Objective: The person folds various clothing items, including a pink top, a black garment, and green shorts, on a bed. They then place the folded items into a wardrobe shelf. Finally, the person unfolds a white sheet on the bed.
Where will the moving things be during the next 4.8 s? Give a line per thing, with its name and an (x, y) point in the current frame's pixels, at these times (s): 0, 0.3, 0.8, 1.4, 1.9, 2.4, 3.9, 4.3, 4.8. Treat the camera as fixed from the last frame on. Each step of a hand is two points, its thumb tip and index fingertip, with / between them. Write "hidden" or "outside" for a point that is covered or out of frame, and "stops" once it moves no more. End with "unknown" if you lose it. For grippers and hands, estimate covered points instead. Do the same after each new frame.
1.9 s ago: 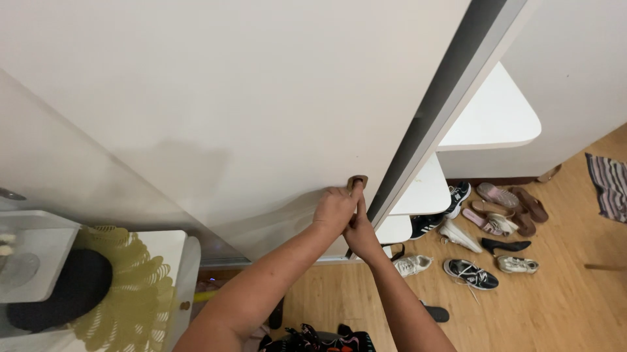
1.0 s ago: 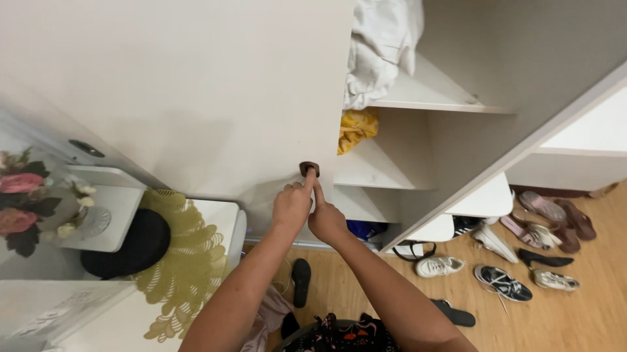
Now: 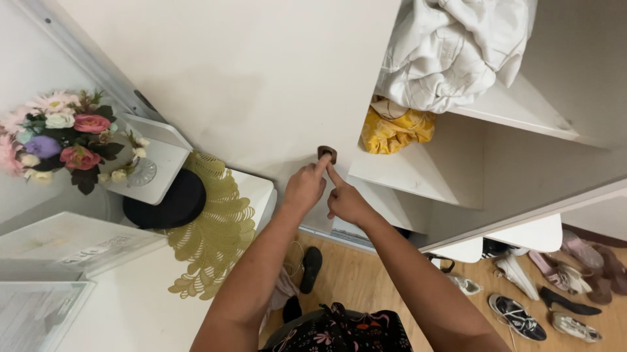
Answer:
white sliding wardrobe door: (250, 98) (220, 72) (265, 27) outside outside outside outside hidden hidden
left hand: (320, 180)/(326, 155) (308, 172)/(311, 145) (335, 157)/(340, 128) (377, 97)/(380, 39) (331, 159)/(349, 134) (284, 203)/(285, 189) outside outside outside
right hand: (334, 203)/(329, 160) (320, 192)/(316, 151) (351, 177)/(345, 135) (378, 105)/(386, 52) (326, 153)/(328, 131) (287, 207)/(284, 189) outside outside outside

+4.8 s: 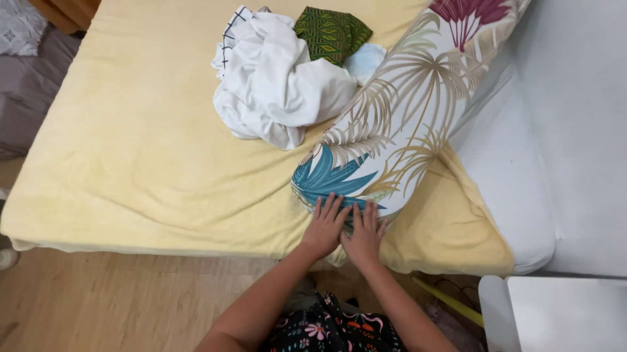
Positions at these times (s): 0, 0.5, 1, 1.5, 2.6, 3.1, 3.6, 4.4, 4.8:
white sheet: (279, 88) (279, 88) (279, 88) (279, 88) (286, 78) (291, 81) (293, 119) (333, 107) (331, 116)
left hand: (341, 227)/(349, 202) (340, 181)/(339, 150) (340, 167)/(333, 136) (341, 133)/(334, 117) (312, 120)/(300, 126) (325, 60)/(329, 58) (312, 135)/(297, 136) (390, 98)/(387, 87) (368, 143)/(360, 109)
right hand: (341, 227)/(358, 200) (340, 178)/(347, 157) (334, 146)/(335, 123) (339, 118)/(336, 107) (331, 100)/(333, 95) (371, 126)/(381, 126) (366, 171)/(377, 168) (437, 140)/(438, 137) (374, 127)/(385, 111)

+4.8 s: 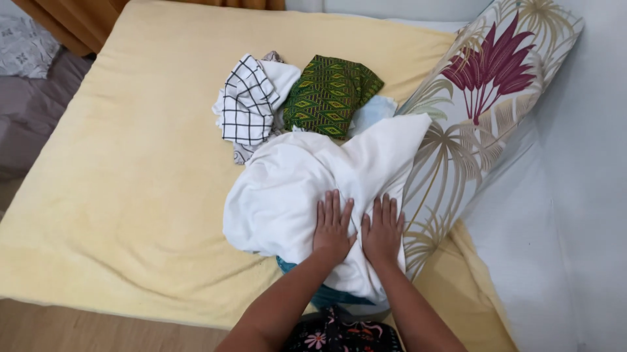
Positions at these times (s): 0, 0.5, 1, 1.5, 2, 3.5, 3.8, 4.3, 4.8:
white sheet: (318, 200) (320, 194) (327, 196) (325, 204) (333, 198) (352, 195) (345, 202) (353, 193) (394, 197)
left hand: (357, 233)/(350, 197) (356, 230)/(351, 195) (360, 228)/(353, 199) (299, 206)/(279, 198) (385, 192)/(393, 187) (343, 218)/(333, 182) (315, 269)/(326, 215) (282, 195)/(285, 178) (309, 124)/(301, 94)
right hand: (366, 217)/(379, 198) (365, 212)/(377, 194) (372, 214)/(379, 195) (385, 222)/(382, 205) (397, 228)/(405, 209) (390, 212)/(388, 187) (390, 241)/(416, 224) (393, 228)/(402, 213) (534, 229)/(557, 199)

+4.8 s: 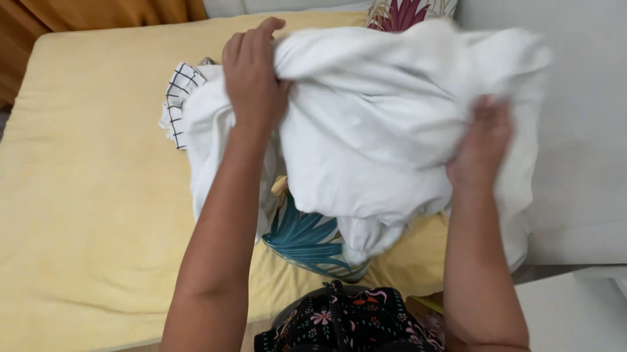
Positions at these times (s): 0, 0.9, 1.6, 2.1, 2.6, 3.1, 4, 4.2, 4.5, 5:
white sheet: (367, 127) (343, 154) (356, 165) (357, 160) (355, 151) (397, 105) (361, 111) (357, 118) (362, 135) (315, 145)
left hand: (285, 68)/(274, 38) (336, 194)/(319, 168) (361, 122)/(357, 109) (302, 174)/(299, 150) (284, 129)/(286, 119) (300, 77)/(291, 66) (343, 155)/(342, 152) (349, 151)/(346, 157) (321, 184)/(316, 168) (191, 156)/(189, 152)
right hand: (476, 104)/(485, 85) (356, 205)/(360, 178) (403, 190)/(402, 176) (442, 145)/(438, 134) (391, 177)/(425, 148) (490, 67)/(511, 38) (359, 184)/(374, 151) (378, 174)/(388, 153) (431, 161)/(429, 153) (368, 197)/(360, 188)

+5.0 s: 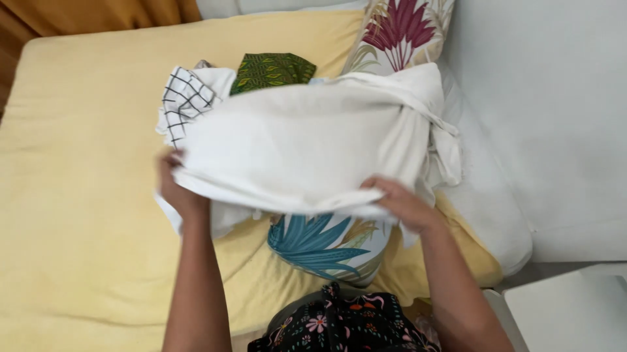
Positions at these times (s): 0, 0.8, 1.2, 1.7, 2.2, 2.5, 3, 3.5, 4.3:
white sheet: (313, 147) (338, 171) (348, 159) (357, 145) (354, 146) (353, 151) (342, 151) (339, 164) (342, 164)
left hand: (185, 162)/(183, 158) (254, 225)/(252, 204) (343, 186)/(339, 164) (360, 165)/(350, 144) (356, 167)/(349, 146) (355, 168)/(348, 146) (350, 168)/(343, 153) (297, 172)/(303, 169) (247, 202)/(238, 203)
right hand: (370, 198)/(362, 189) (336, 244)/(326, 222) (380, 191)/(373, 178) (409, 137)/(404, 124) (395, 111)/(396, 95) (392, 115)/(395, 99) (369, 190)/(369, 175) (346, 209)/(343, 203) (336, 229)/(325, 226)

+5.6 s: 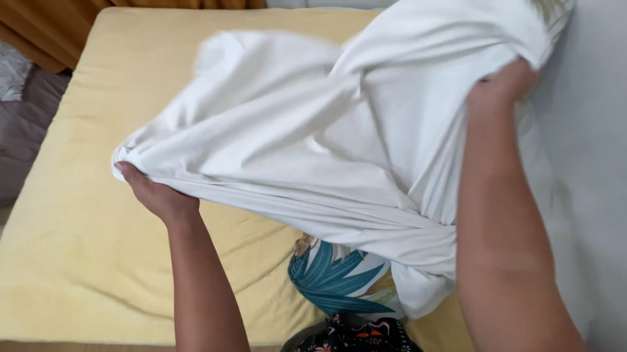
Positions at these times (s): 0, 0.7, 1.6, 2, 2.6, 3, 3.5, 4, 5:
white sheet: (343, 142) (383, 166) (377, 204) (369, 225) (374, 212) (379, 202) (405, 208) (437, 217) (404, 213)
left hand: (125, 169)/(149, 137) (391, 281)/(393, 251) (264, 248)/(279, 251) (314, 262)/(309, 244) (370, 313)/(366, 275) (348, 287)/(356, 274) (344, 301)/(346, 279) (299, 284)/(305, 283) (344, 294)/(348, 286)
right hand: (419, 109)/(425, 95) (409, 253)/(417, 233) (410, 285)/(422, 274) (351, 310)/(353, 293) (375, 291)/(383, 277) (424, 275)/(429, 255) (429, 275)/(438, 257) outside (472, 295)/(462, 271)

